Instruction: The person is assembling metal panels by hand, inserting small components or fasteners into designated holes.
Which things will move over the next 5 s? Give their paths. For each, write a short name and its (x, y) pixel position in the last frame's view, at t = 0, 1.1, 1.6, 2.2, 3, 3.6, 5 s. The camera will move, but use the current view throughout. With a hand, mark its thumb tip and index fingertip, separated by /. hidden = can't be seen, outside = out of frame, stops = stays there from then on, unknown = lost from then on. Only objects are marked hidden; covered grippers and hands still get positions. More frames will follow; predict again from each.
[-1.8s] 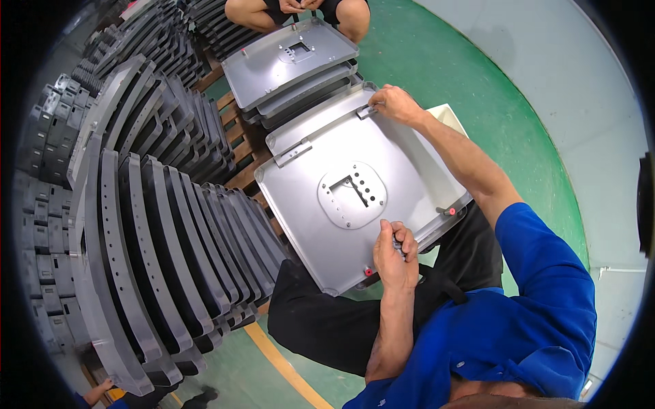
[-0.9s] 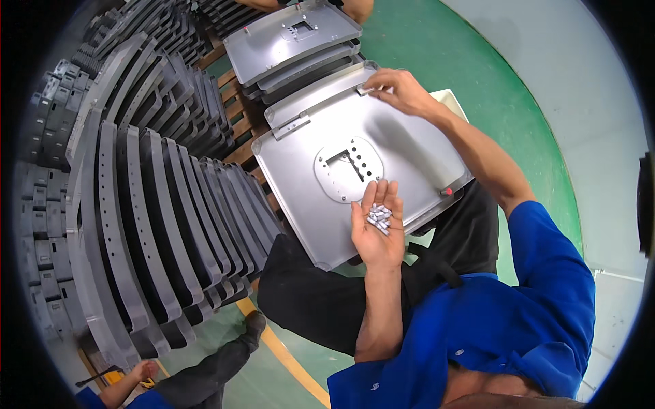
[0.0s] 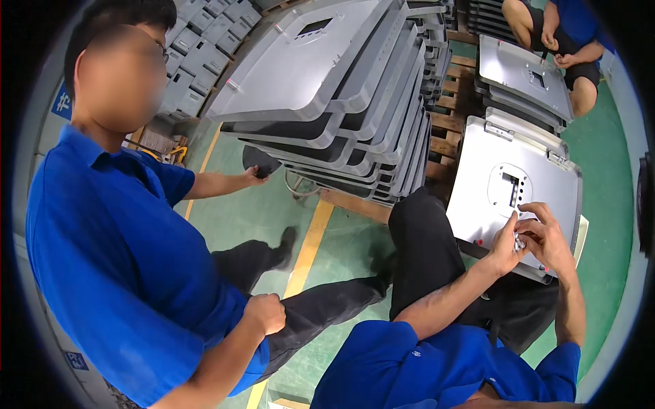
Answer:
handful of small grey caps: (519, 242) (507, 250) (508, 251) (509, 253) (511, 254) (506, 249) hidden
left hand: (513, 214)/(531, 219) (506, 222)/(510, 240) (507, 223)/(512, 239) (509, 223)/(512, 243) (510, 226)/(514, 245) (504, 221)/(510, 238) (495, 211)/(496, 229)
right hand: (526, 241)/(521, 229) (548, 160)/(548, 157) (516, 140)/(514, 138) (510, 140)/(507, 135) (506, 138)/(504, 137) (505, 136)/(504, 132) (521, 171)/(517, 165)

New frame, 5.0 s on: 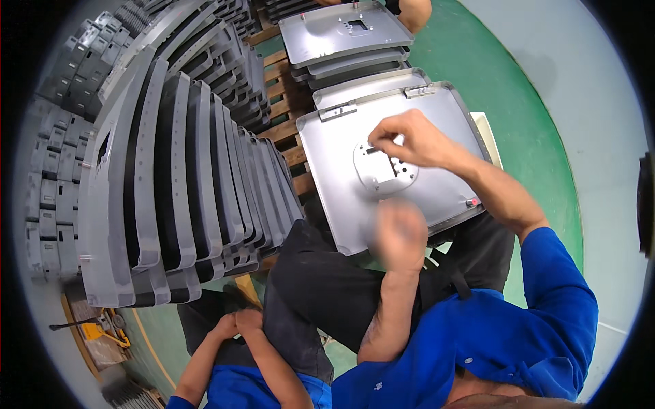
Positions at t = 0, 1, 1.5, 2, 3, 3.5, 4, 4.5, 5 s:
grey metal panel with square cutout and red caps: (108, 172) (108, 172) (108, 172) (108, 172) (108, 172) (108, 172) (112, 174) (100, 173) (137, 107)
left hand: (381, 202)/(395, 220) (393, 201)/(407, 224) (396, 199)/(409, 222) (396, 193)/(415, 202) (136, 341)/(152, 325) (96, 302)/(125, 282) (92, 274)/(113, 289) (71, 278)/(85, 295) (81, 263)/(97, 286)
right hand: (383, 145)/(374, 141) (344, 104)/(345, 105) (344, 106)/(344, 107) (341, 100)/(334, 98) (135, 97)/(167, 73) (127, 128)/(166, 85) (112, 150)/(137, 100) (120, 116)/(125, 116) (250, 34)/outside

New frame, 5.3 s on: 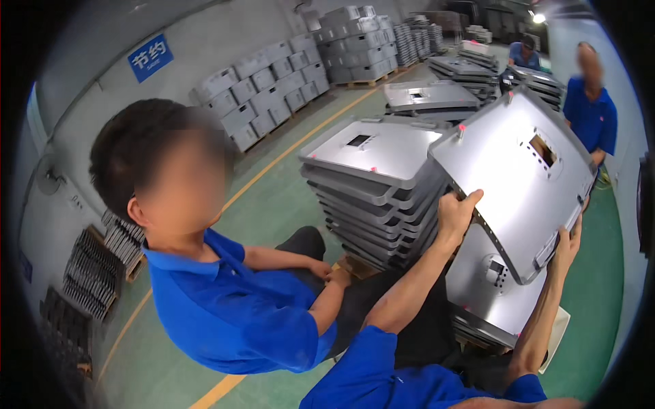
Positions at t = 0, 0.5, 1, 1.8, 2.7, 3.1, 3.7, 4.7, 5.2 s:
grey metal panel with square cutout and red caps: (520, 179) (557, 284) (527, 334) (517, 338) (518, 337) (507, 305) (514, 287) (513, 286) (508, 278)
left hand: (477, 193)/(477, 201) (513, 269)/(506, 277) (497, 317)/(490, 320) (482, 313)/(475, 313) (494, 296)/(485, 299) (480, 243)/(471, 244) (522, 215)/(517, 210) (531, 234)/(528, 228) (494, 247)/(497, 259)
right hand: (565, 226)/(577, 211) (557, 346)/(569, 343) (509, 394)/(520, 397) (563, 393)/(559, 398) (552, 393)/(547, 396) (538, 371)/(525, 382) (470, 370)/(465, 370) (456, 334)/(446, 341) (460, 344)/(451, 346)

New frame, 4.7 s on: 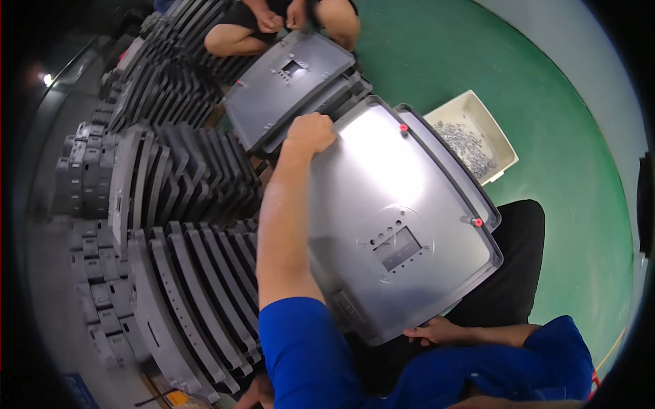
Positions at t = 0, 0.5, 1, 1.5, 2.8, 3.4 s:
grey metal panel with square cutout and red caps: (389, 220) (371, 227) stops
left hand: (330, 133)/(320, 132) (312, 264)/(330, 273) (376, 295)/(389, 296) (378, 289)/(388, 291) (373, 312)/(388, 309) (367, 319)/(383, 323)
right hand: (404, 332)/(407, 335) (420, 334)/(416, 332) (409, 337)/(385, 338) (400, 340)/(390, 341) (389, 332)/(379, 328) (374, 292)/(372, 286)

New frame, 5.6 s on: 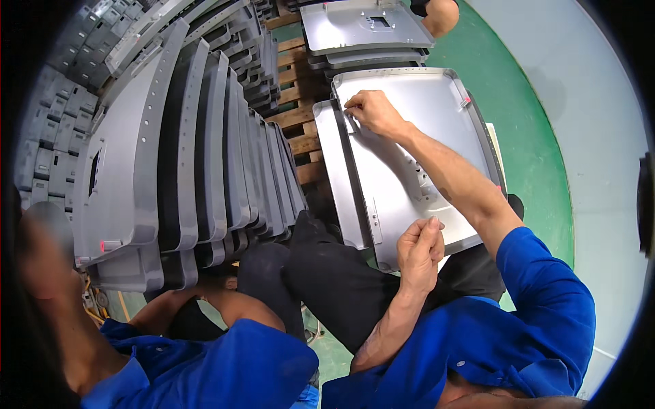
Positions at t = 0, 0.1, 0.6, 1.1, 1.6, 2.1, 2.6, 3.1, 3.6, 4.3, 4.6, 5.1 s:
handful of small grey caps: hidden hidden (400, 234) (404, 232) (409, 230) (404, 243) (413, 244) (420, 246) (421, 248) (420, 247) (417, 248) (405, 239)
left hand: (431, 220)/(440, 229) (426, 220)/(438, 229) (365, 217)/(391, 192) (377, 213)/(398, 185) (394, 211)/(407, 215) (390, 217)/(401, 214) (402, 218)/(412, 223) (411, 221)/(421, 229) (411, 222)/(422, 230) (410, 222)/(423, 230) (404, 222)/(420, 229) (373, 222)/(404, 197)
right hand: (352, 110)/(349, 106) (351, 111)/(348, 107) (415, 189)/(398, 174) (429, 236)/(419, 227) (430, 231)/(430, 220) (425, 236)/(427, 223) (402, 153)/(396, 151) (362, 113)/(358, 112) (356, 112)/(351, 112) (350, 114)/(348, 113) (350, 115)/(349, 114) (431, 236)/(419, 224)

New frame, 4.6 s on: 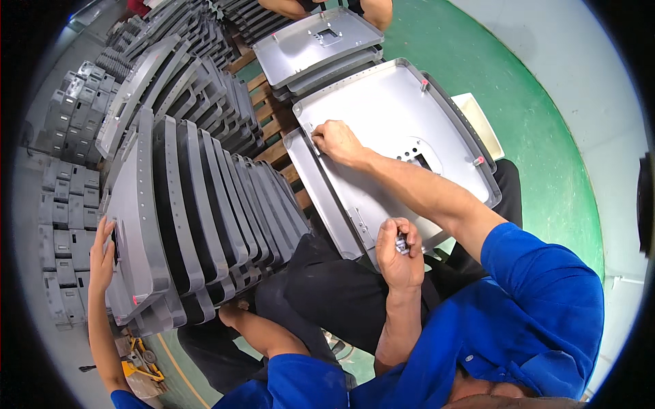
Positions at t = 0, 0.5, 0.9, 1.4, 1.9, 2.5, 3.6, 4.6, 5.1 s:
handful of small grey caps: (401, 244) (388, 239) (401, 245) (403, 247) (406, 249) (417, 255) (413, 259) (400, 252) (392, 255)
left hand: (382, 223)/(399, 225) (353, 230)/(376, 200) (377, 228)/(395, 202) (380, 229)/(398, 216) (389, 228)/(398, 226) (399, 232)/(418, 244) (394, 238)/(411, 250) (366, 244)/(389, 213) (361, 246)/(379, 233)
right hand: (318, 137)/(318, 136) (407, 231)/(389, 223) (422, 243)/(410, 231) (420, 234)/(410, 223) (410, 228)/(405, 221) (370, 215)/(364, 214) (367, 226)/(367, 221) (422, 255)/(407, 243) (416, 254)/(407, 248)

